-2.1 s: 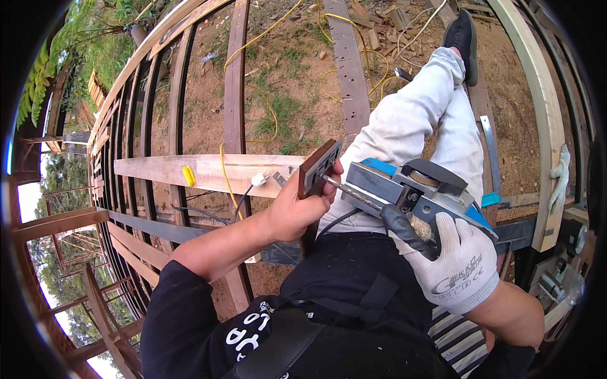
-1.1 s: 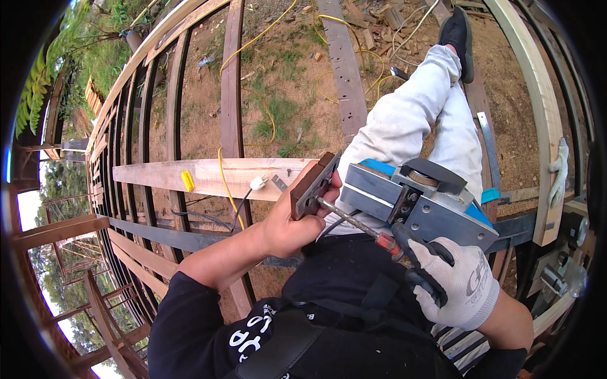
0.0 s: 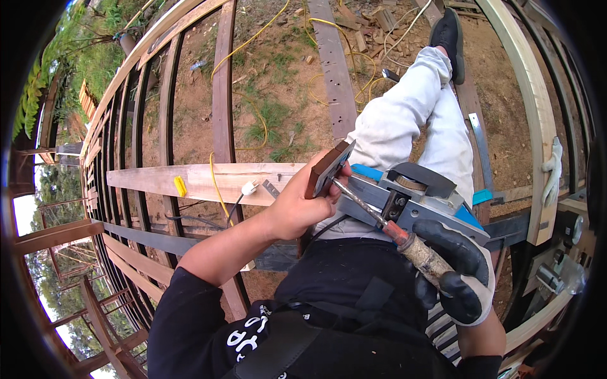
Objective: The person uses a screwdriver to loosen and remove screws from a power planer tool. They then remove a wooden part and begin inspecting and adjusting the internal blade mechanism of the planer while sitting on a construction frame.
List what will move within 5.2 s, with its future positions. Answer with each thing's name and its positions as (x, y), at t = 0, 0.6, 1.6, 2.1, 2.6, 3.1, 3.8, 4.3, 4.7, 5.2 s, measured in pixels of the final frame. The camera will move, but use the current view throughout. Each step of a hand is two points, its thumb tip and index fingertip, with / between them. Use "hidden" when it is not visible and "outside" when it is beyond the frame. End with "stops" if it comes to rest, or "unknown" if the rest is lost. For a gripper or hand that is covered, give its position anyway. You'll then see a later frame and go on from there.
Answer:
screwdriver with worn red handle: (398, 235) (398, 244) (395, 259) (398, 249) (387, 235) (386, 252) (382, 262) (384, 243) (391, 264) (396, 249)
dark wooden holder with metal blade: (328, 170) (328, 187) (332, 193) (322, 182) (314, 176) (312, 188) (317, 192) (313, 188) (329, 197) (325, 184)
left hand: (330, 210)/(349, 169) (325, 225)/(350, 184) (324, 232)/(352, 191) (323, 225)/(346, 182) (317, 216)/(339, 174) (311, 229)/(337, 185) (314, 232)/(340, 189) (315, 226)/(337, 183) (324, 237)/(349, 197) (323, 226)/(345, 184)
right hand: (437, 289)/(420, 233) (424, 292)/(417, 250) (437, 288)/(409, 258) (429, 301)/(421, 246) (421, 280)/(413, 252) (445, 277)/(409, 255) (422, 293)/(393, 260) (420, 287)/(415, 251) (419, 290)/(399, 259) (425, 303)/(412, 254)

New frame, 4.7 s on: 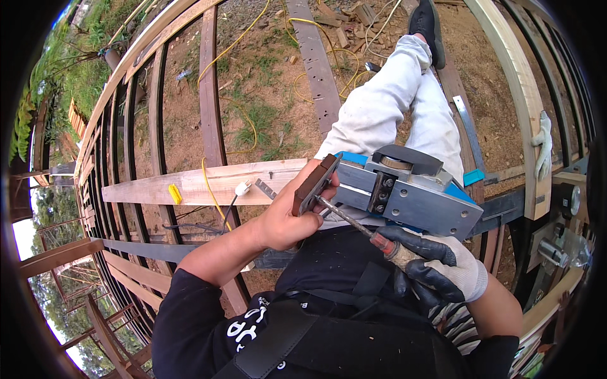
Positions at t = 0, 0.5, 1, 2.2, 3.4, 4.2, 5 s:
screwdriver with worn red handle: (384, 244) (386, 227) (382, 247) (509, 191) (518, 184) (461, 158) (439, 193)
dark wooden holder with metal blade: (316, 185) (311, 173) (314, 189) (302, 120) (405, 66) (396, 61) (388, 84)
left hand: (314, 224)/(336, 183) (313, 213)/(330, 171) (312, 223)/(332, 183) (303, 139)/(306, 106) (405, 97)/(417, 69) (395, 98)/(426, 58) (377, 121)/(415, 83)
right hand: (415, 267)/(391, 239) (422, 278)/(403, 231) (420, 264)/(384, 254) (495, 216)/(505, 199) (513, 221)/(524, 193) (482, 210)/(480, 155) (482, 217)/(428, 204)

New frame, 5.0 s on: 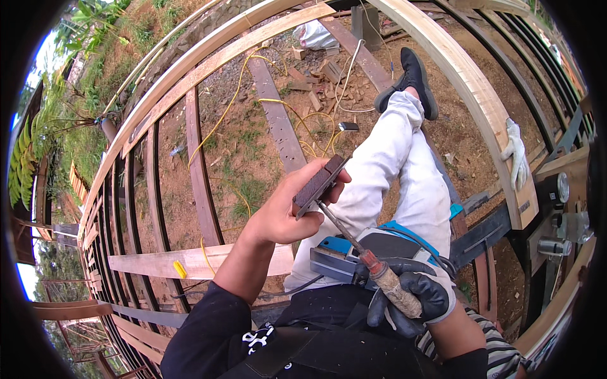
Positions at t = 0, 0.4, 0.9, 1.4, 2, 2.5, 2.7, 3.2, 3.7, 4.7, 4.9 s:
screwdriver with worn red handle: (373, 263) (385, 262) (376, 236) (386, 241) (381, 254) (376, 238) (369, 270) (377, 229) (378, 261) (374, 245) (375, 252)
dark wooden holder with metal blade: (319, 186) (324, 190) (302, 178) (317, 182) (319, 184) (302, 176) (310, 194) (304, 177) (310, 194) (298, 184) (299, 187)
left hand: (313, 218)/(342, 177) (319, 225)/(345, 186) (309, 213)/(326, 172) (318, 211)/(335, 174) (316, 218)/(338, 179) (308, 215)/(324, 170) (308, 226)/(332, 187) (309, 213)/(327, 175) (309, 227)/(330, 188) (304, 219)/(316, 177) (303, 223)/(318, 180)
right hand: (411, 278)/(370, 271) (416, 278)/(389, 264) (413, 277)/(407, 228) (415, 278)/(397, 232) (420, 278)/(385, 248) (413, 275)/(392, 231) (401, 280)/(366, 276) (417, 273)/(398, 233) (414, 295)/(395, 261) (404, 297)/(396, 240) (423, 291)/(396, 248)

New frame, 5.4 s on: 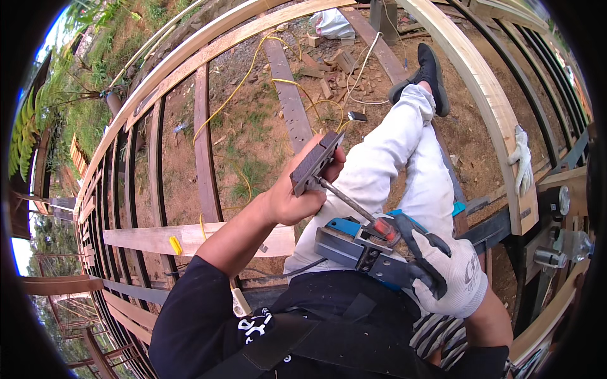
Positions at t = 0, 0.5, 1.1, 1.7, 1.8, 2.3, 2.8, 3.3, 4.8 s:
screwdriver with worn red handle: (384, 229) (390, 223) (383, 258) (377, 255) (371, 266) (387, 224) (369, 268) (400, 242) (407, 212)
dark wooden holder with metal blade: (316, 163) (318, 157) (329, 172) (320, 170) (322, 176) (318, 156) (317, 177) (332, 164) (325, 152)
left hand: (315, 201)/(338, 162) (320, 194)/(339, 150) (320, 208)/(351, 172) (316, 204)/(342, 167) (316, 207)/(344, 171) (319, 195)/(344, 158) (309, 206)/(341, 165) (325, 201)/(357, 163) (324, 187)/(340, 140)
right hand: (417, 285)/(407, 237) (420, 275)/(418, 216) (422, 285)/(385, 261) (424, 278)/(385, 262) (410, 281)/(365, 270) (418, 278)/(410, 237) (405, 287)/(371, 274) (420, 287)/(421, 233) (452, 246)/(437, 206)

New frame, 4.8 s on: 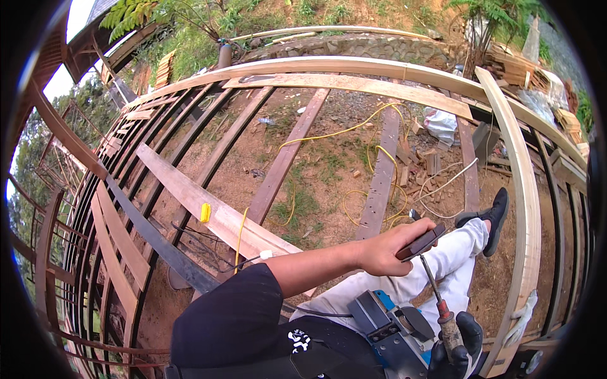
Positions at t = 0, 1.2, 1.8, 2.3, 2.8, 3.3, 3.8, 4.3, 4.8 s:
screwdriver with worn red handle: (444, 311) (432, 307) (432, 296) (439, 294) (430, 290) (457, 305) (463, 309) (445, 300) (438, 305)
dark wooden holder with metal blade: (421, 244) (414, 236) (408, 224) (406, 208) (407, 211) (410, 213) (406, 207) (418, 225) (418, 235)
left hand: (406, 266)/(435, 241) (403, 260)/(429, 237) (406, 255)/(421, 224) (400, 238)/(417, 213) (405, 242)/(420, 211) (407, 244)/(423, 214) (404, 235)/(418, 207) (413, 255)/(430, 225) (416, 267)/(431, 239)
right hand: (462, 343)/(462, 316) (459, 332)/(439, 325) (441, 326)/(436, 311) (420, 333)/(445, 310) (443, 320)/(426, 317) (436, 342)/(465, 313) (442, 346)/(467, 323) (428, 347)/(452, 323) (432, 347)/(453, 314)

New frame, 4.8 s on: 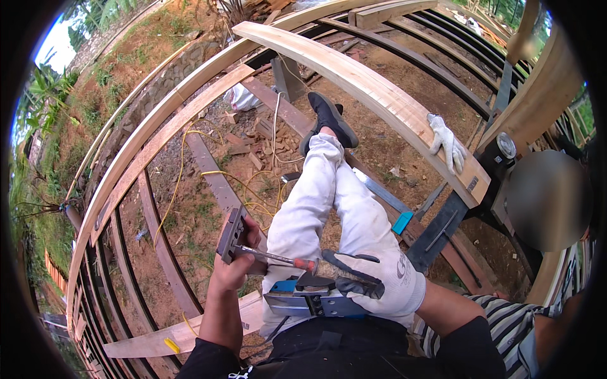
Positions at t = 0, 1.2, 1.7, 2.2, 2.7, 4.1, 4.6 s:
screwdriver with worn red handle: (303, 264) (316, 256) (321, 257) (303, 257) (315, 258) (360, 244) (361, 248)
dark wooden holder with metal blade: (230, 236) (219, 225) (215, 225) (223, 228) (238, 226) (313, 226) (312, 228)
left hand: (254, 258)/(251, 221) (241, 247)/(239, 208) (237, 246)/(233, 211) (247, 249)/(241, 211) (257, 244)/(249, 202) (298, 232)/(287, 211) (301, 231)/(294, 224)
right hand: (350, 291)/(329, 255) (370, 267)/(350, 244) (372, 280)/(353, 236) (356, 283)/(342, 242) (359, 284)/(346, 244) (333, 258)/(338, 238) (331, 264)/(343, 238)

